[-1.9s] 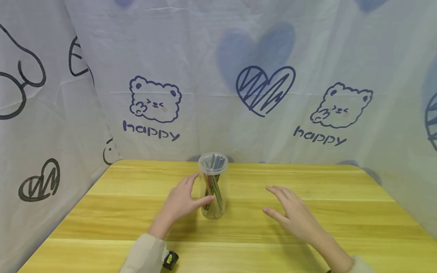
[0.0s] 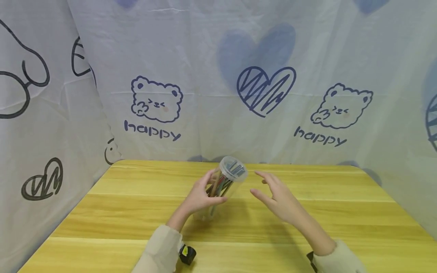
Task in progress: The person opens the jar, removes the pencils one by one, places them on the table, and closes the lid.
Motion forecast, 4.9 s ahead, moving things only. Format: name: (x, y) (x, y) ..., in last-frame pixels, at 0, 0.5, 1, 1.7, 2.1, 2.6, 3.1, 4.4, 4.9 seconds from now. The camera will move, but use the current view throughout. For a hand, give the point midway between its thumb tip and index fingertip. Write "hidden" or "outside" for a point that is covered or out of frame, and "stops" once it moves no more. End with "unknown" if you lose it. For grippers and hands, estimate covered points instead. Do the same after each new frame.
clear round jar lid: (234, 168) (239, 172) (236, 173) (237, 174) (234, 175) (236, 175) (234, 176) stops
left hand: (222, 181) (228, 187) (226, 187) (226, 187) (224, 188) stops
right hand: (250, 178) (234, 165) (228, 168) (227, 172) (224, 172) (225, 173) (223, 176) stops

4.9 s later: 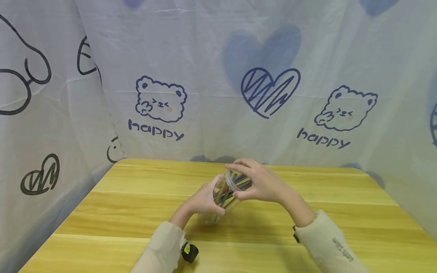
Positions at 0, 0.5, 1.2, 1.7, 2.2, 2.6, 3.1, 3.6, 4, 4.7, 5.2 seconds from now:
right hand: (228, 178) (232, 169) (231, 174) (232, 176) (232, 175) (231, 169) (233, 172) (234, 178) (230, 170) (232, 174) (235, 171)

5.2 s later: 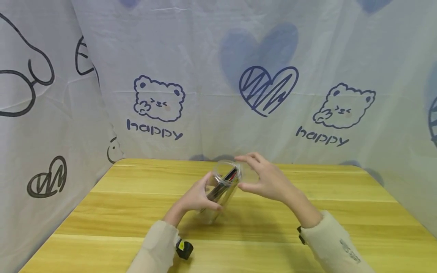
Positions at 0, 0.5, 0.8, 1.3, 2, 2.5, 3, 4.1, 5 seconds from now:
clear plastic pencil jar: (217, 193) (211, 194) (207, 194) stops
clear round jar lid: (242, 173) (251, 175) (255, 178) (259, 183) (263, 188) (262, 191) (263, 192) (268, 188) (269, 188)
left hand: (221, 188) (213, 187) (209, 186) (205, 182) (197, 167) (193, 161) (196, 165) stops
right hand: (234, 170) (241, 172) (244, 173) (250, 175) (258, 181) (259, 183) (262, 185) (269, 191) (269, 188)

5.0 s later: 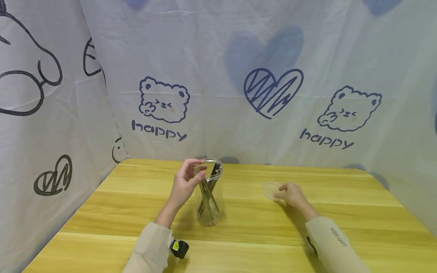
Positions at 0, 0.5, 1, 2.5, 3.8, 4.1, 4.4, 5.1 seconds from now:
dark striped pencil with eraser: hidden hidden hidden hidden (211, 189) (214, 182) (216, 177) (222, 164)
right hand: (273, 190) (269, 182) (259, 172) (218, 164) (215, 167) (221, 154) (227, 146) (234, 142)

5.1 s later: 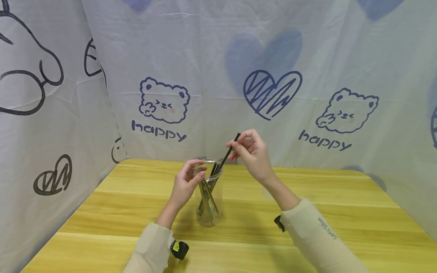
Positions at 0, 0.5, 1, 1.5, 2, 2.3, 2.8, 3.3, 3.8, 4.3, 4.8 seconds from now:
dark striped pencil with eraser: (222, 165) (233, 149) (248, 144) (246, 158) (242, 180) (240, 192) (235, 204) (229, 218) (226, 225) (226, 230) (225, 229)
right hand: (233, 143) (242, 130) (260, 121) (253, 137) (246, 155) (241, 165) (236, 179) (229, 190) (225, 198) (224, 204) (224, 205)

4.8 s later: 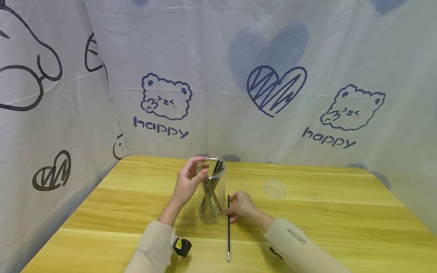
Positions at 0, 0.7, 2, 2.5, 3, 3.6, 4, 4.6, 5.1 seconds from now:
dark striped pencil with eraser: hidden hidden hidden hidden hidden (213, 188) (214, 177) (233, 147) (249, 139)
right hand: (226, 203) (229, 197) (218, 158) (207, 166) (206, 171) (211, 163) (218, 149) (242, 126) (258, 120)

